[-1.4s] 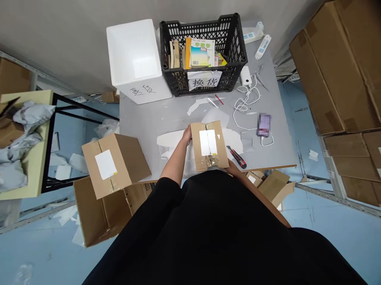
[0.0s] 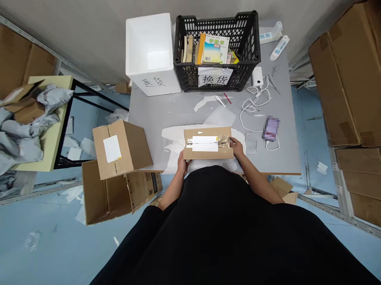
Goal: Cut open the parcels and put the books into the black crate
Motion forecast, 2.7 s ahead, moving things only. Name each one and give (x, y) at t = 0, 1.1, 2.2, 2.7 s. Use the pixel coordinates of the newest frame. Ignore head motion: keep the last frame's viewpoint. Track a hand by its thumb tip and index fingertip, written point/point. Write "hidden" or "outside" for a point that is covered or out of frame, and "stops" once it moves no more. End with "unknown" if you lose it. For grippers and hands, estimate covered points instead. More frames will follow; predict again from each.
red and black utility knife: hidden (242, 153) (242, 154) (247, 161)
left hand: (185, 153)/(187, 150) (193, 156)/(186, 146) unknown

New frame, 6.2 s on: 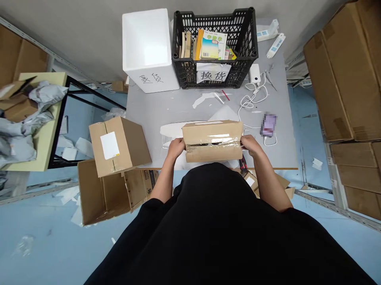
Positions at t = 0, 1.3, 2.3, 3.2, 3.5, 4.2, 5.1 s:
red and black utility knife: (243, 165) (240, 154) (208, 142) (253, 145) (254, 147) (248, 154) (249, 165)
left hand: (184, 142)/(187, 146) (194, 149)/(192, 141) (193, 150)/(190, 135) (192, 150)/(190, 135) (194, 150)/(190, 135) (214, 153)/(209, 138) (222, 158)/(216, 138)

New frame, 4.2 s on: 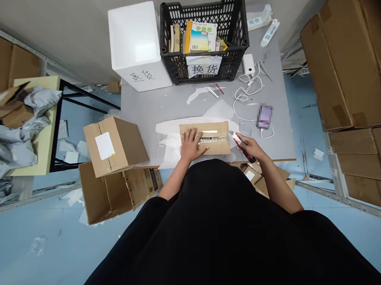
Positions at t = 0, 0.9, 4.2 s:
red and black utility knife: (242, 147) (243, 158) (235, 154)
left hand: (208, 148)/(202, 133) (216, 152)/(210, 133) (194, 112)/(197, 116)
right hand: (236, 143)/(235, 134) (237, 154)/(232, 147) (215, 160)/(216, 147)

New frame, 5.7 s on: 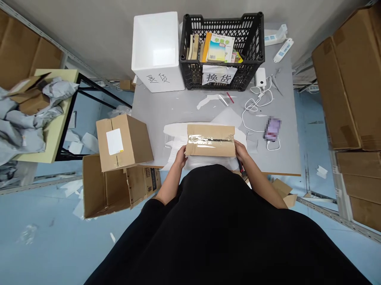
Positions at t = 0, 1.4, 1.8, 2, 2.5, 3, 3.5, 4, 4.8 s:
red and black utility knife: (241, 167) (249, 152) (249, 153) (249, 154) (250, 164) (251, 162) (244, 157) hidden hidden
left hand: (186, 146)/(189, 146) (227, 158)/(223, 139) (226, 157)/(220, 138) (225, 157)/(220, 138) (225, 157)/(219, 138) (225, 158)/(218, 142) (223, 157)/(217, 143) (223, 155)/(217, 143) (200, 155)/(197, 145)

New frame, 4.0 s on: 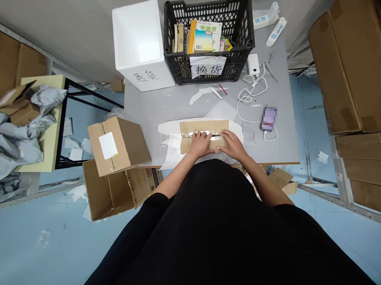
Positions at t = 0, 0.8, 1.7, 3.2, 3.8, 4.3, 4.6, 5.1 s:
left hand: (217, 150)/(211, 138) (195, 151)/(191, 142) (192, 163)/(195, 154) (184, 127)/(185, 115) (184, 127)/(186, 116) (179, 125)/(183, 122) (182, 115)/(180, 121) (185, 117)/(183, 121)
right hand: (218, 147)/(219, 135) (216, 146)/(221, 137) (220, 162)/(220, 157) (229, 128)/(223, 119) (228, 125)/(222, 119) (225, 120)/(222, 119) (223, 112)/(225, 119) (222, 116)/(224, 121)

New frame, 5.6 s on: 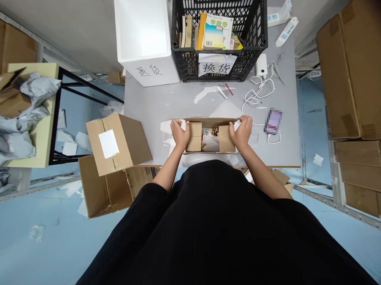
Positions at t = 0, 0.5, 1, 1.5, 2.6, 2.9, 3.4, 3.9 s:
left hand: (188, 122)/(184, 124) (208, 146)/(207, 145) (197, 141)/(197, 140) (180, 139)/(182, 138) (184, 137)/(183, 134) (202, 138)/(201, 132) (207, 151)/(208, 139) unknown
right hand: (232, 122)/(237, 118) (214, 146)/(213, 144) (216, 146)/(216, 141) (240, 141)/(240, 133) (239, 132)/(238, 131) (220, 138)/(218, 135) (213, 149)/(208, 138) (213, 136)/(210, 133)

